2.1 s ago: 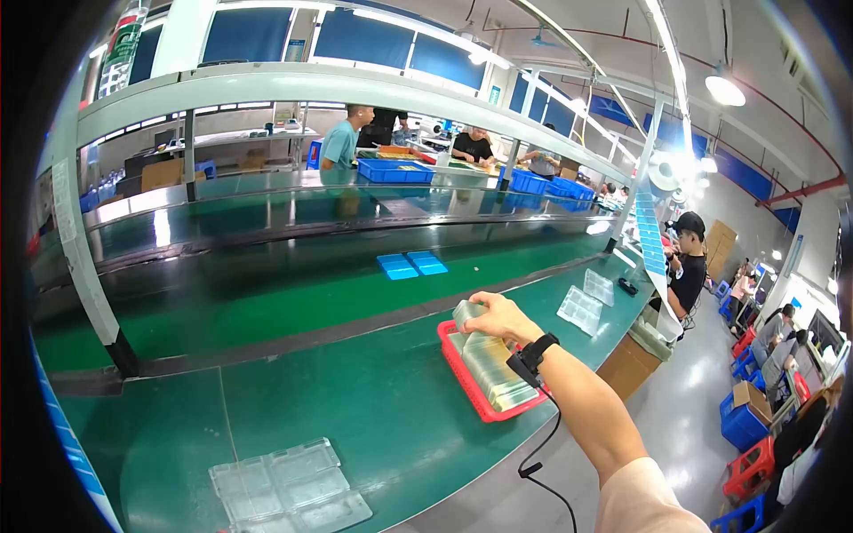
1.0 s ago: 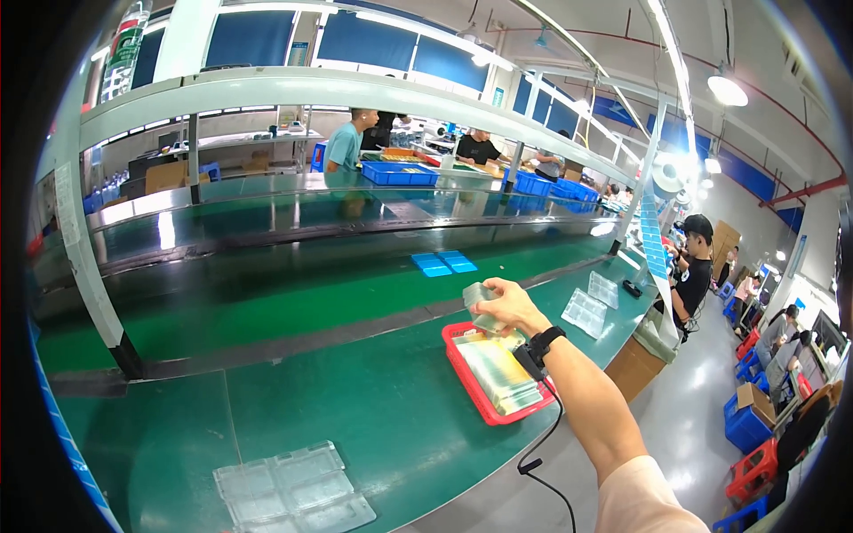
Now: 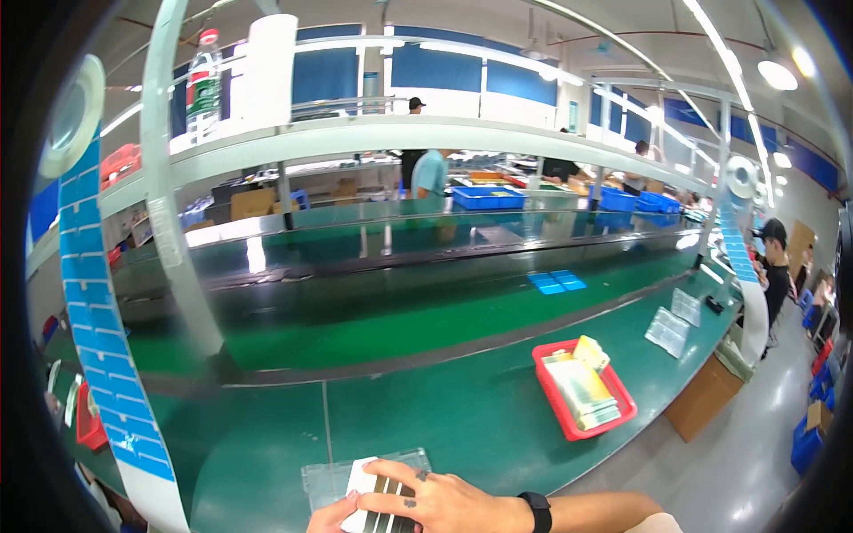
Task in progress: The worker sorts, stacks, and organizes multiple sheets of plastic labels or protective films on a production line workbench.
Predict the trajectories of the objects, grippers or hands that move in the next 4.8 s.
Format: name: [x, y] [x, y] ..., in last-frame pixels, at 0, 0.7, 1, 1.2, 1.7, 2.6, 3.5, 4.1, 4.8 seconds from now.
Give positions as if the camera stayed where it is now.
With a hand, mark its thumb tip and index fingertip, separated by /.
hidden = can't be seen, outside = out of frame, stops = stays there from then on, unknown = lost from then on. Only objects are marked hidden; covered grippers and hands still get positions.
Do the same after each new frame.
stack of white protective films: [377, 500] [258, 407] [264, 405] [266, 405] [265, 401] [264, 401] [260, 410] [256, 418] [256, 429]
left hand: [363, 492]/[400, 483] [260, 422]/[245, 370] [260, 426]/[269, 388] [264, 422]/[266, 379] [270, 422]/[266, 376] [274, 431]/[261, 387] [274, 429]/[253, 395] [276, 447]/[251, 411] [273, 430]/[253, 397]
right hand: outside/[362, 499] outside/[511, 520] [536, 531]/[532, 523] [537, 524]/[534, 521] [526, 506]/[523, 506] [523, 505]/[520, 506] [523, 509]/[523, 510] [528, 510]/[526, 511] [531, 509]/[530, 510]

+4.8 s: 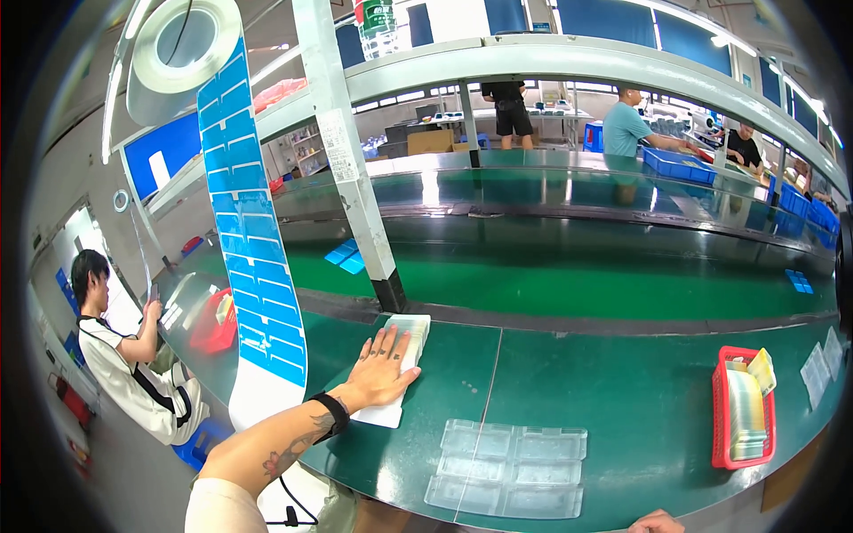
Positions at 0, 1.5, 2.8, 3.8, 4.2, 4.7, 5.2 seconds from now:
stack of white protective films: [397, 366] [391, 374] [390, 380] [389, 384] [386, 385] [389, 383] [386, 390]
left hand: [416, 371]/[404, 333] [360, 452]/[357, 429] [362, 446]/[365, 424] [356, 453]/[367, 423] [349, 459]/[356, 436] [360, 453]/[364, 419] [399, 355]/[395, 321]

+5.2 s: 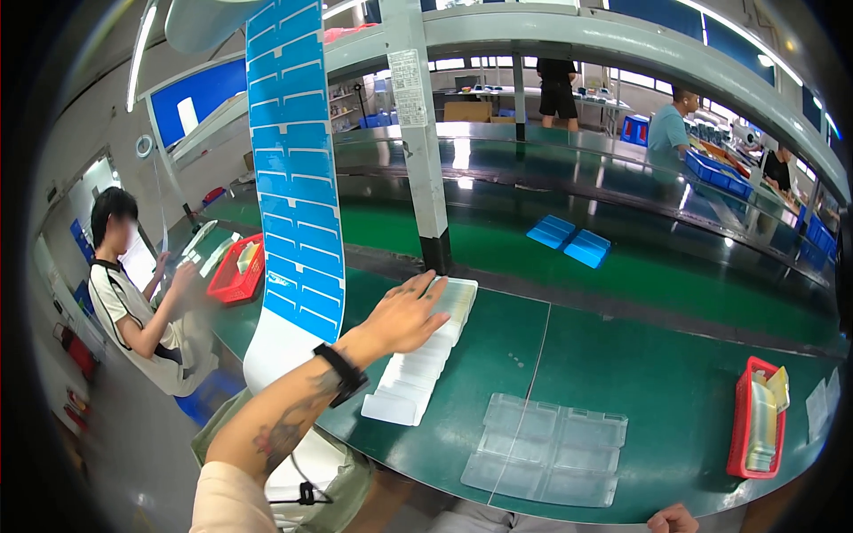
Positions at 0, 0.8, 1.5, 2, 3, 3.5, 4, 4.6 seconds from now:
left hand: [441, 319]/[441, 283] [457, 306]/[455, 273] [469, 305]/[458, 277] [471, 310]/[461, 279] [474, 310]/[464, 278] [478, 307]/[462, 276] [470, 321]/[458, 287] [455, 350]/[442, 314]

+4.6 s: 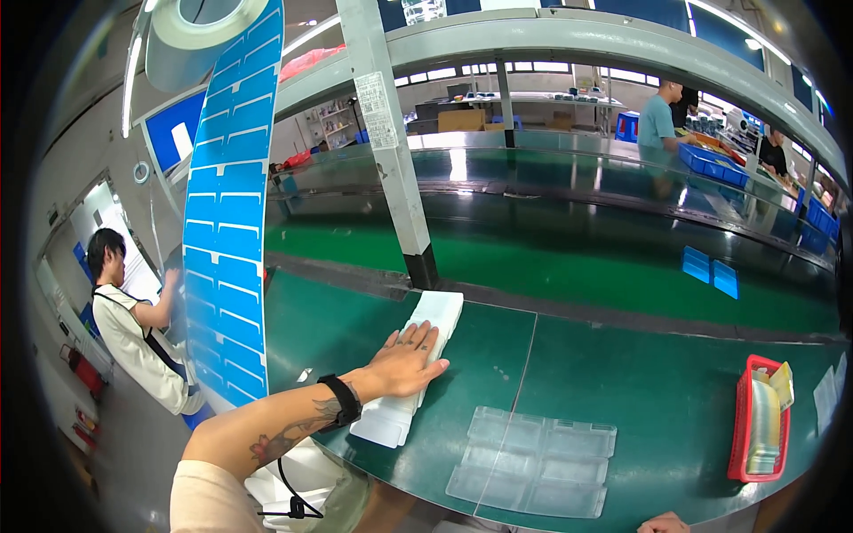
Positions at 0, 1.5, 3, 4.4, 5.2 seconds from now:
stack of white protective films: [412, 366] [394, 374] [396, 378] [414, 366] [411, 371]
left hand: [443, 365]/[431, 329] [378, 480]/[363, 429] [402, 499]/[388, 461] [375, 445]/[375, 428] [382, 475]/[386, 454]
right hand: [646, 528]/[647, 525] outside [399, 500]/[404, 449] outside outside

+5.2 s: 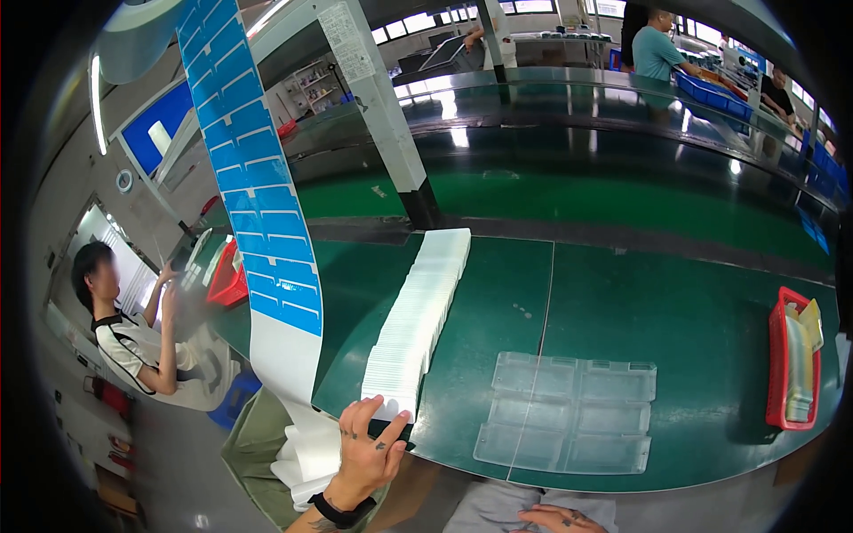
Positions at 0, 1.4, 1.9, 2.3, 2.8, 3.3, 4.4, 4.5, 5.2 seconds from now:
left hand: [401, 440]/[403, 416] [534, 463]/[533, 439] [532, 460]/[534, 439] [532, 460]/[536, 440] stops
right hand: outside [788, 338]/[788, 313] [783, 340]/[784, 316] [789, 348]/[791, 321] [787, 357]/[795, 329] [786, 359]/[795, 328] [790, 351]/[799, 319] [790, 351]/[800, 319] [786, 356]/[795, 326]

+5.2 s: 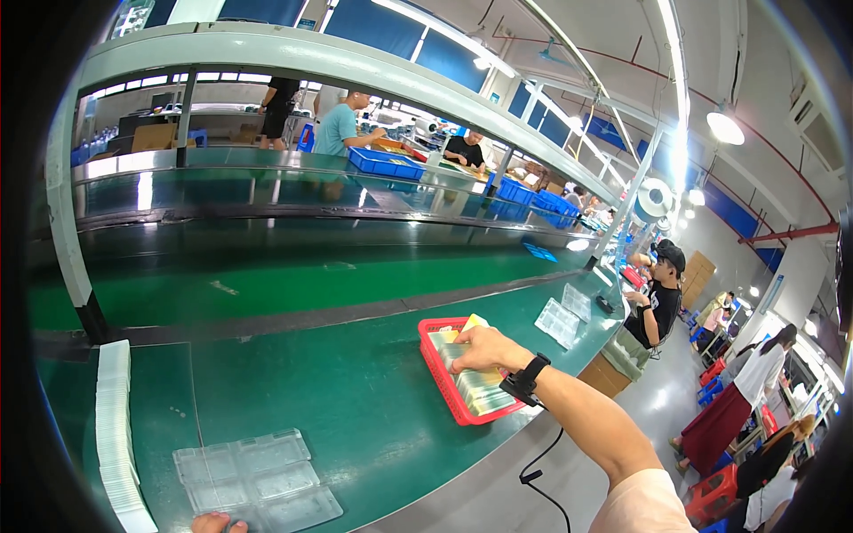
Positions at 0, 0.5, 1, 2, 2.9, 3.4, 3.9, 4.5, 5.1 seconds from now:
stack of yellowish protective films: [454, 350] [454, 350] [453, 348] [347, 491] [390, 434] [378, 441] [374, 442] [348, 380] [325, 341]
left hand: outside/[240, 523] outside/[242, 524] outside/[241, 525] [287, 527]/[333, 494] [398, 461]/[382, 410] [378, 470]/[361, 413] [375, 468]/[357, 420] [344, 404]/[328, 359] [336, 361]/[322, 320]
right hand: [453, 371]/[458, 344] [455, 367]/[459, 339] [455, 364]/[458, 335] [375, 517]/[334, 476] [423, 491]/[439, 430] [396, 474]/[393, 411] [386, 468]/[379, 414] [385, 433]/[388, 373] [340, 369]/[334, 320]

